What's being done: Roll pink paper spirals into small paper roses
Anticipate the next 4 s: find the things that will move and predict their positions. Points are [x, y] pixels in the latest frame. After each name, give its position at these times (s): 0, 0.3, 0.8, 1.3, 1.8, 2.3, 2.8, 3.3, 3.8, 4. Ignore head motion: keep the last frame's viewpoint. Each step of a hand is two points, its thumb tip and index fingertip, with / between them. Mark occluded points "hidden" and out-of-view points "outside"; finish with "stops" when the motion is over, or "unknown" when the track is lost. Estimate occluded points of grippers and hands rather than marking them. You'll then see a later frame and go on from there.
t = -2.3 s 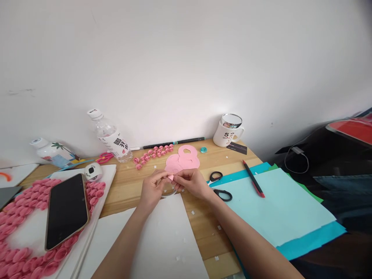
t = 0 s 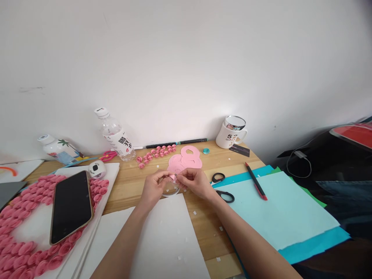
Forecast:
small pink paper rose: [173, 177] [174, 178] [165, 170] [174, 175] [174, 177] [174, 177] [174, 177] [177, 174] stops
left hand: [172, 177]/[175, 176] [173, 177]/[176, 177] [166, 171]/[167, 170] [173, 175]/[176, 178] [176, 178]/[177, 180] [175, 179]/[176, 181] [175, 177]/[175, 177] [177, 176]/[178, 171] [179, 177]/[181, 176] [179, 179]/[182, 177]
right hand: [177, 177]/[178, 181] [176, 177]/[177, 182] [174, 184]/[179, 182] [181, 176]/[177, 178] [180, 176]/[177, 174] [177, 178]/[177, 177] [178, 179]/[172, 176] [179, 173]/[178, 177] [178, 175]/[178, 175] [177, 177]/[178, 175]

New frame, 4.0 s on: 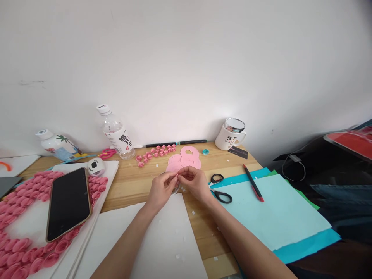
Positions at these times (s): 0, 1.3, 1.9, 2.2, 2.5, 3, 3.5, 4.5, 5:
small pink paper rose: [177, 176] [177, 146] stops
thin tape roll: [174, 187] [168, 184] [165, 184] [166, 185] [165, 183] [155, 182] [141, 188] stops
pink paper spiral: [187, 162] [187, 162] [187, 162] [180, 170] [180, 169] [182, 165] [179, 177] [153, 179] [180, 172]
left hand: [179, 179]/[182, 176] [165, 177]/[169, 167] [161, 176]/[163, 169] [162, 178]/[165, 169] [159, 182]/[166, 171] [145, 177]/[151, 171] [170, 171]/[173, 167] [148, 159]/[163, 171] [164, 169]/[165, 160]
right hand: [177, 176]/[178, 175] [181, 146]/[177, 145] [185, 170]/[184, 166] [181, 178]/[183, 164] [183, 178]/[183, 171] [190, 162]/[190, 163] [190, 164]/[187, 170] [180, 174]/[176, 166] [189, 162]/[187, 162]

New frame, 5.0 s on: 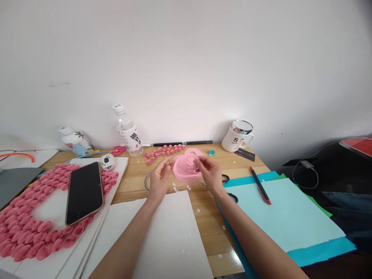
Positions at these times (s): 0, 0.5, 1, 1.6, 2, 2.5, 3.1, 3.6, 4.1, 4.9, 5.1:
pink paper spiral: [188, 168] [188, 172] [186, 173] [183, 184] stops
left hand: [172, 165]/[173, 157] [184, 174]/[180, 167] [178, 168]/[178, 170] [183, 172]/[181, 174] stops
right hand: [196, 160]/[194, 160] [195, 162]/[193, 160] [196, 162]/[195, 160] [187, 174]/[184, 173] [186, 174]/[184, 175] [187, 172]/[184, 176] [186, 171]/[184, 174] [189, 171]/[185, 167] [187, 173]/[186, 168] stops

